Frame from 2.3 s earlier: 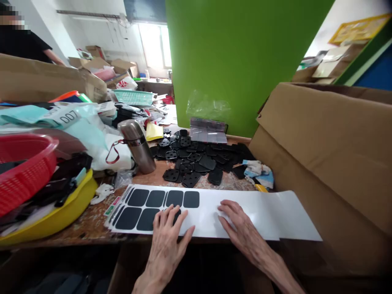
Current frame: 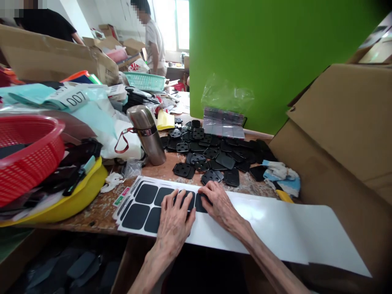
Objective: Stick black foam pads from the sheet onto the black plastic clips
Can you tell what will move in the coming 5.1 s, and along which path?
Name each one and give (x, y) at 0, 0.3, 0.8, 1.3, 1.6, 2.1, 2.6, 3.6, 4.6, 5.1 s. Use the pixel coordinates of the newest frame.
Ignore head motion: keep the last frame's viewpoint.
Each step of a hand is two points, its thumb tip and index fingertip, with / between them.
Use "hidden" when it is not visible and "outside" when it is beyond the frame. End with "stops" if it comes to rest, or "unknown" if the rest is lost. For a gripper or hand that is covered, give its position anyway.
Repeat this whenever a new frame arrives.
black foam pad: (201, 203) (204, 204) (201, 204) (231, 208) (233, 210) (237, 209) (246, 233) (215, 246) (212, 248) (211, 247)
black hinged plastic clip: hidden hidden hidden hidden (206, 172) (202, 177) (210, 209) (210, 220) (208, 222) (207, 223)
left hand: (191, 209)/(193, 195) (191, 207)/(193, 194) (189, 206)/(193, 195) (198, 184)/(202, 177) (205, 170)/(217, 160) (205, 178)/(211, 173) (205, 202)/(222, 206) (200, 215)/(219, 218) stops
right hand: (205, 197)/(198, 196) (204, 196)/(201, 194) (203, 195)/(198, 197) (247, 206)/(244, 202) (248, 206)/(246, 210) (253, 207)/(250, 206) (263, 236)/(261, 240) (232, 249)/(232, 259) (230, 250)/(226, 258) (228, 251)/(228, 262)

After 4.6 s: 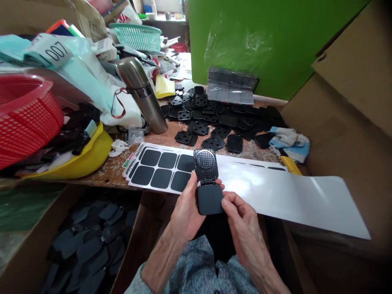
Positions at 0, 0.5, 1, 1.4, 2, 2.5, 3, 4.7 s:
black foam pad: (210, 199) (209, 199) (207, 198) (206, 198) (264, 185) stops
black hinged plastic clip: (208, 180) (206, 181) (205, 181) (204, 181) (260, 172) stops
black foam pad: (180, 181) (180, 181) (180, 181) (180, 181) (180, 181) (180, 181) (182, 185) (232, 192)
left hand: (197, 174)/(215, 177) (198, 174)/(216, 176) (197, 173)/(215, 175) (197, 175)/(214, 175) (171, 174)/(177, 168) (186, 167)/(181, 162) (182, 165)/(181, 162) (214, 115)/(220, 125)
right hand: (226, 199)/(222, 205) (224, 199)/(223, 208) (223, 199)/(223, 207) (222, 200)/(225, 205) (273, 187)/(273, 180) (191, 183)/(183, 177) (189, 179)/(185, 176) (241, 193)/(236, 190)

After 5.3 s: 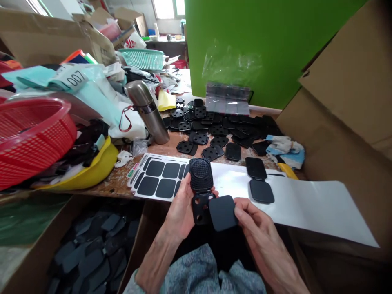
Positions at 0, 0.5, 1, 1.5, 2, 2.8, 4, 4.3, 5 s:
black foam pad: (223, 213) (206, 213) (205, 212) (204, 212) (201, 212) (227, 199) (267, 188) stops
black hinged plastic clip: (203, 192) (202, 195) (202, 194) (201, 195) (200, 194) (223, 183) (258, 176) stops
black foam pad: (186, 171) (186, 171) (186, 171) (186, 171) (186, 171) (186, 171) (186, 171) (186, 171) (194, 166)
left hand: (192, 175)/(212, 181) (190, 179)/(208, 182) (191, 180)/(210, 185) (190, 180)/(206, 179) (189, 180)/(205, 180) (185, 181)/(191, 173) (185, 188)/(181, 180) (185, 185)/(182, 177) (188, 173)/(193, 173)
right hand: (239, 207)/(236, 217) (221, 210)/(219, 217) (219, 210)/(216, 214) (219, 209)/(215, 214) (217, 209)/(215, 215) (238, 197)/(238, 199) (198, 166)/(198, 165) (201, 162)/(198, 164) (192, 171)/(190, 168)

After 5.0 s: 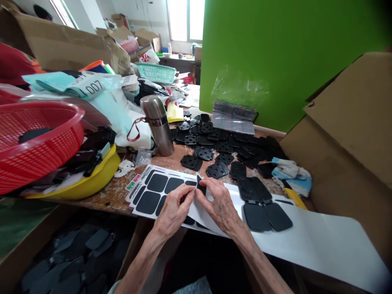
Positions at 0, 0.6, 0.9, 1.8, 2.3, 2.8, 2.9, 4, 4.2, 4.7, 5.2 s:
black foam pad: (202, 185) (200, 185) (226, 176) hidden hidden (227, 246) (225, 246) (211, 251) (211, 250) (210, 250) (207, 250)
black hinged plastic clip: hidden hidden hidden hidden (200, 149) (208, 215) (207, 218) (208, 230) stops
left hand: (196, 193)/(200, 193) (194, 193)/(198, 190) (188, 187)/(186, 184) (206, 142)/(204, 135) (205, 152)/(208, 150) (198, 195)/(217, 206) (198, 197)/(218, 208) (197, 208)/(219, 218) (197, 209)/(217, 215) (197, 209)/(216, 212) (196, 209)/(215, 212)
right hand: (199, 191)/(197, 187) (206, 188)/(201, 188) (238, 180)/(233, 181) unknown

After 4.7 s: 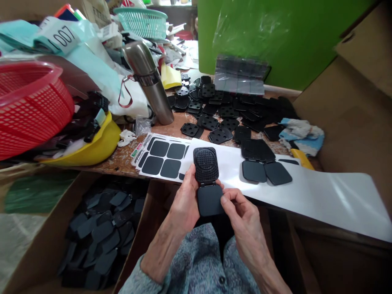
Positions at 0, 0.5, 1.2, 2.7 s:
black foam pad: (278, 173) (278, 173) (277, 171) (264, 145)
black hinged plastic clip: (269, 160) (269, 160) (269, 159) (250, 137)
black foam pad: (211, 200) (209, 200) (230, 175) (239, 163)
black hinged plastic clip: (208, 182) (206, 182) (230, 159) (237, 148)
left hand: (197, 166)/(216, 168) (195, 165)/(215, 168) (236, 147)/(239, 150) (240, 134)/(239, 136)
right hand: (224, 199)/(224, 206) (223, 197)/(224, 205) (281, 167)/(285, 161) (274, 152)/(277, 147)

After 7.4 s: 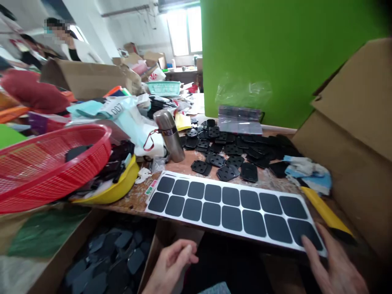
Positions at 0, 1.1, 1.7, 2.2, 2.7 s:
black hinged plastic clip: (227, 172) (227, 172) (227, 172) (230, 170) (250, 180)
left hand: (190, 244)/(193, 242) (201, 195)/(196, 180) (214, 199)/(212, 184) (237, 176)/(232, 166) (258, 190)/(258, 167)
right hand: (305, 241)/(316, 223) (300, 235)/(309, 220) (298, 234)/(305, 220) (299, 233)/(306, 220) (307, 223)/(300, 205)

